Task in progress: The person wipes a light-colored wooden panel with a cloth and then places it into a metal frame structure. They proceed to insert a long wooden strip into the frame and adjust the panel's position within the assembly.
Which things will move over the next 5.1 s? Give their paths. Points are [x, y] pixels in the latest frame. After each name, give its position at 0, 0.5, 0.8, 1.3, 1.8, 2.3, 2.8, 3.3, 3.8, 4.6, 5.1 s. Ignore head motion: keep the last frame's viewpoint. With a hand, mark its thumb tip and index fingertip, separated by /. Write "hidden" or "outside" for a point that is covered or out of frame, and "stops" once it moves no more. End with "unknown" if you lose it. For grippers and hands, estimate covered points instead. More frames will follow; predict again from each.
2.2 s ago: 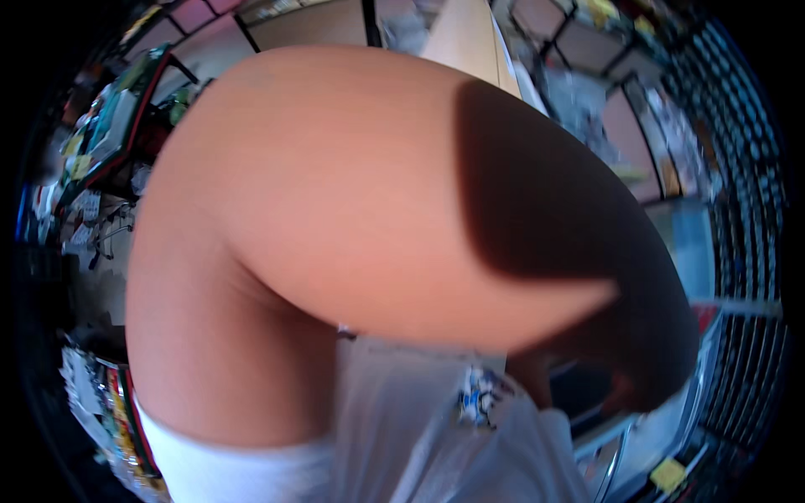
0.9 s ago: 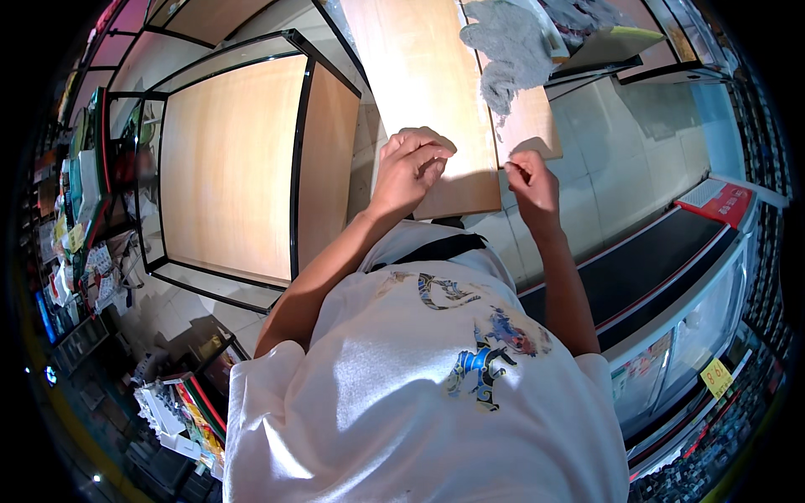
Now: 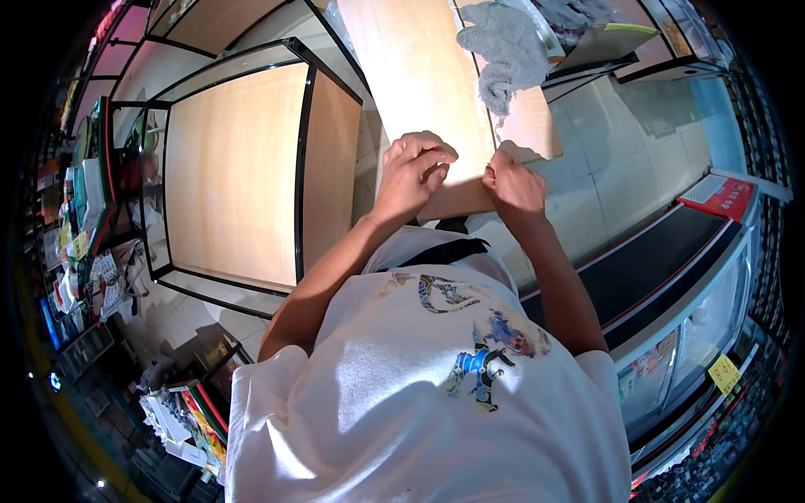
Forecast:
long light wooden panel with slot: [399, 25] outside outside outside outside outside [387, 2] outside outside outside outside
left hand: [443, 172]/[449, 162] [444, 175]/[452, 162] [443, 174]/[450, 163] [445, 175]/[451, 164] [443, 175]/[451, 165] [443, 174]/[451, 165] [443, 175]/[451, 164] [444, 176]/[451, 165] [458, 156]/[461, 120] stops
right hand: [490, 173]/[499, 170] [487, 171]/[498, 169] [503, 166]/[511, 171] [500, 171]/[509, 172] [498, 171]/[508, 171] [491, 168]/[501, 169] [494, 170]/[501, 169] [490, 140]/[499, 138] [481, 123]/[497, 116] [462, 49]/[475, 54] [446, 14]/[459, 16]

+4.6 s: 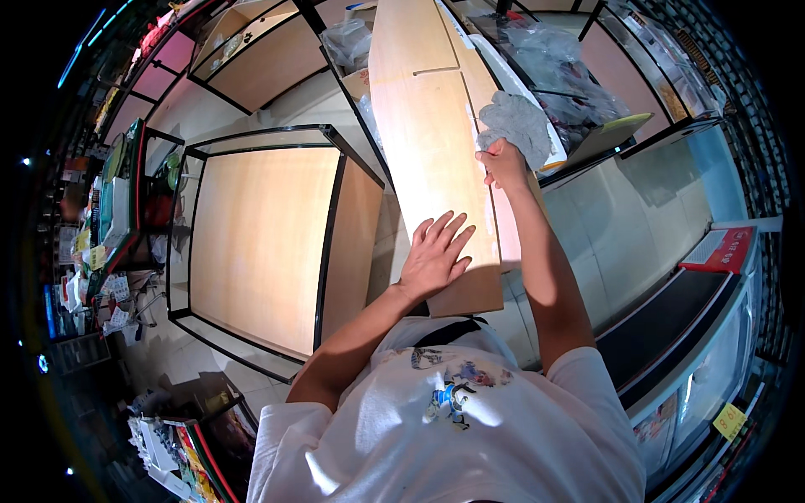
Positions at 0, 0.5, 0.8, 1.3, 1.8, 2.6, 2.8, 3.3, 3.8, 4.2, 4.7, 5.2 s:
long light wooden panel with slot: [418, 78] [414, 75] [414, 76] [415, 76] [417, 85] [416, 84] [418, 83] [416, 81] [410, 73] [410, 71] [446, 118] [457, 175]
grey cloth: [518, 128] [518, 128] [518, 128] [518, 128] [518, 128] [518, 128] [504, 104] stops
left hand: [466, 261]/[471, 228] [465, 260]/[470, 229] [462, 264]/[469, 231] [406, 197]/[394, 179] [421, 212]/[407, 191] [422, 213]/[405, 194] [421, 209]/[403, 190] [420, 206]/[405, 188] [419, 194]/[403, 179] [422, 183]/[423, 183] [493, 275]/[516, 229] [417, 113]/[400, 89]
right hand: [476, 153]/[488, 157] [464, 117]/[475, 118] [468, 117]/[479, 120] [465, 119]/[477, 120] [446, 101]/[461, 82] [483, 78]/[482, 71] [533, 123]/[528, 118] [466, 202]/[470, 167] [449, 199]/[462, 162] [476, 157]/[492, 134] [544, 217]/[544, 222] [541, 277]/[538, 288]

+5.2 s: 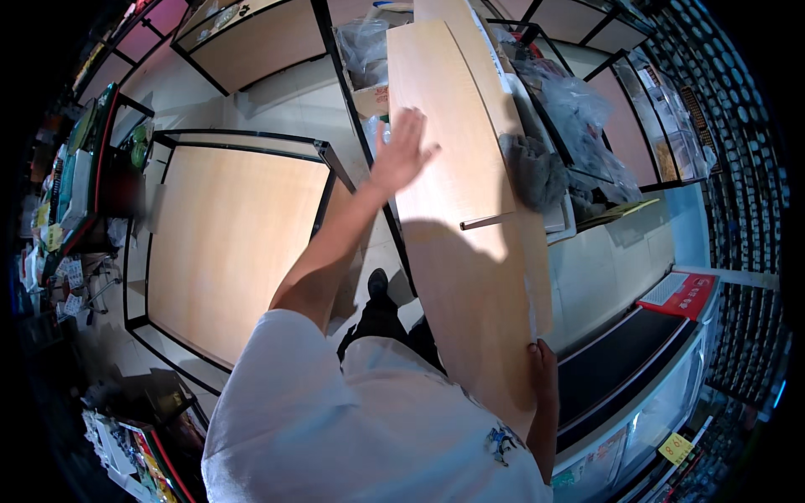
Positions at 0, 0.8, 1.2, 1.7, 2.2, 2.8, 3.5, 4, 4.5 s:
long light wooden panel with slot: [462, 226] [462, 224] [462, 222] [460, 219] [478, 218] [505, 192] [511, 185] [509, 183] [548, 202]
left hand: [435, 154]/[421, 120] [399, 124]/[385, 130] [407, 127]/[396, 135] [392, 121]/[390, 126] [446, 221]/[431, 191] [550, 278]/[565, 240] [490, 220]/[474, 184] [483, 212]/[465, 178] [495, 238]/[487, 205]
right hand: [531, 344]/[525, 351] [529, 338]/[521, 344] [528, 333]/[521, 341] [530, 331]/[523, 339] [541, 323]/[526, 332] [543, 338]/[516, 330] [555, 336]/[535, 325] [542, 342]/[533, 318] [570, 359]/[573, 327]

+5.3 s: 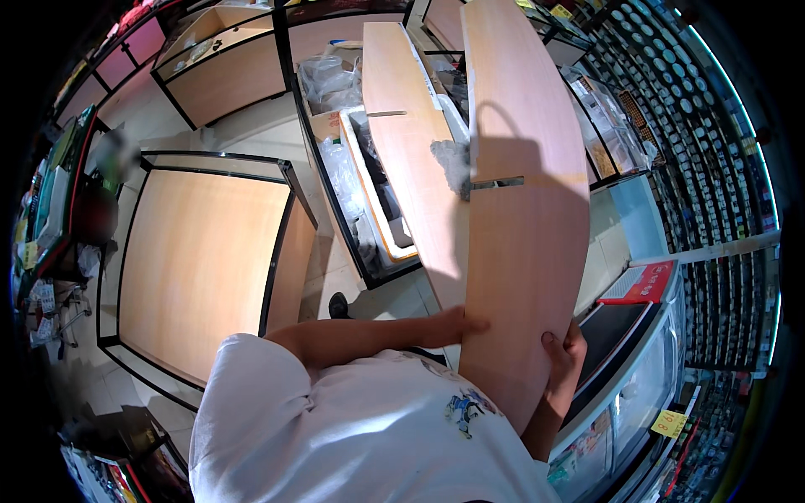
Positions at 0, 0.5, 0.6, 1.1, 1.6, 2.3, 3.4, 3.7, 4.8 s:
long light wooden panel with slot: [526, 182] [505, 155] [504, 155] [486, 170] [448, 204] [362, 185] [44, 329] [80, 236] [135, 272]
left hand: [489, 325]/[496, 320] [465, 359]/[477, 345] [463, 357]/[470, 345] [436, 278]/[446, 276] [434, 232]/[430, 216] [365, 255]/[369, 225] [62, 375]/[56, 373] [85, 297]/[75, 292] [129, 277]/[124, 276]
right hand: [545, 334]/[550, 307] [544, 312]/[543, 286] [542, 309]/[542, 284] [527, 303]/[528, 279] [479, 330]/[486, 296] [459, 272]/[466, 241] [150, 76]/[127, 32] unknown

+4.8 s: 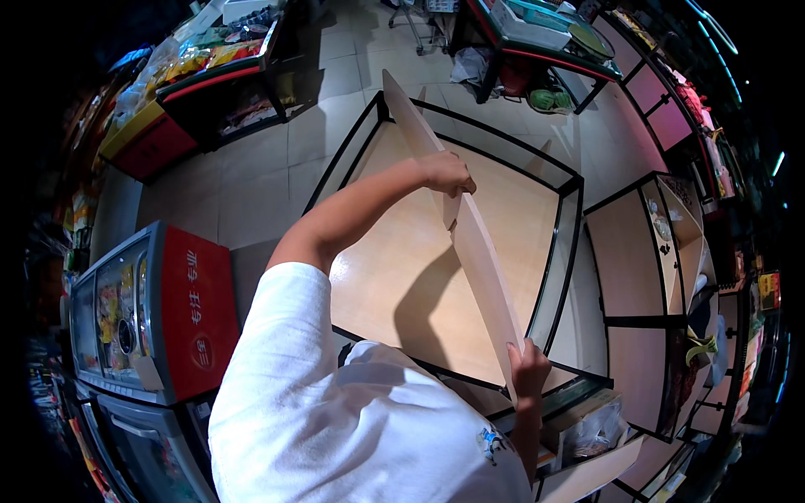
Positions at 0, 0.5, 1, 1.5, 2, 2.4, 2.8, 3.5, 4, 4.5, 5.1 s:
long light wooden panel with slot: [458, 211] [457, 215] [478, 282] [487, 284] [484, 277] [483, 279] [485, 276] [483, 276] [482, 273] [484, 279] [477, 256]
left hand: [454, 194]/[456, 189] [449, 194]/[457, 193] [433, 183]/[447, 180] [438, 176]/[450, 172] [438, 179]/[450, 174] [435, 176]/[448, 172] [438, 178]/[449, 173] [436, 178]/[448, 174] [435, 181]/[447, 179] [435, 181]/[449, 177] [443, 193]/[453, 191]
right hand: [511, 346]/[521, 350] [505, 342]/[516, 344] [491, 332]/[501, 333] [500, 327]/[510, 326] [501, 328]/[511, 327] [498, 325]/[508, 325] [501, 326]/[509, 326] [502, 327]/[510, 328] [499, 330]/[510, 333] [498, 328]/[508, 331] [505, 334]/[516, 335]

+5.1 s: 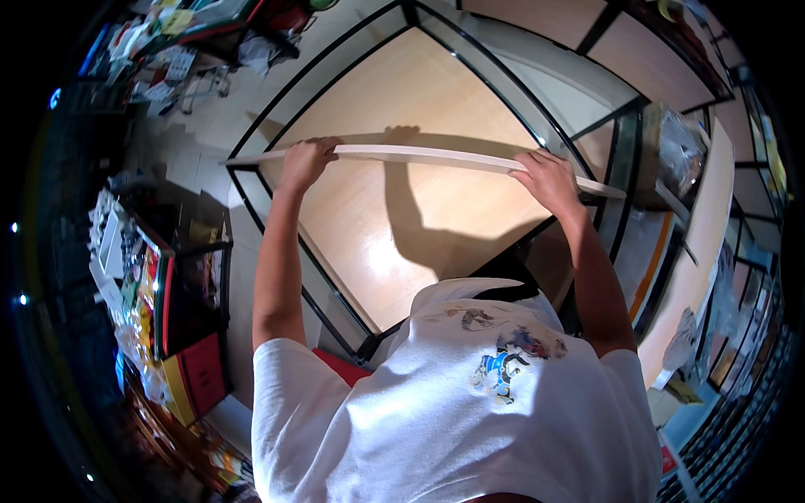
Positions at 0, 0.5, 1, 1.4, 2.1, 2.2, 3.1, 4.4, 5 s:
long light wooden panel with slot: [413, 155] [364, 151] [362, 147] [370, 149] [429, 153] [445, 156] [438, 162] [379, 159] [360, 162]
left hand: [335, 156]/[337, 144] [337, 149]/[342, 146] [337, 149]/[342, 138] [337, 150]/[342, 137] [323, 156]/[326, 140] [317, 155]/[321, 139] [336, 156]/[337, 143] [375, 124]/[369, 129] [306, 259]/[287, 260]
right hand: [512, 174]/[521, 163] [529, 171]/[532, 154] [527, 167]/[533, 154] [525, 170]/[525, 150] [521, 173]/[525, 161] [517, 173]/[518, 160] [508, 177]/[507, 167] [472, 171]/[475, 163] [350, 164]/[337, 126]

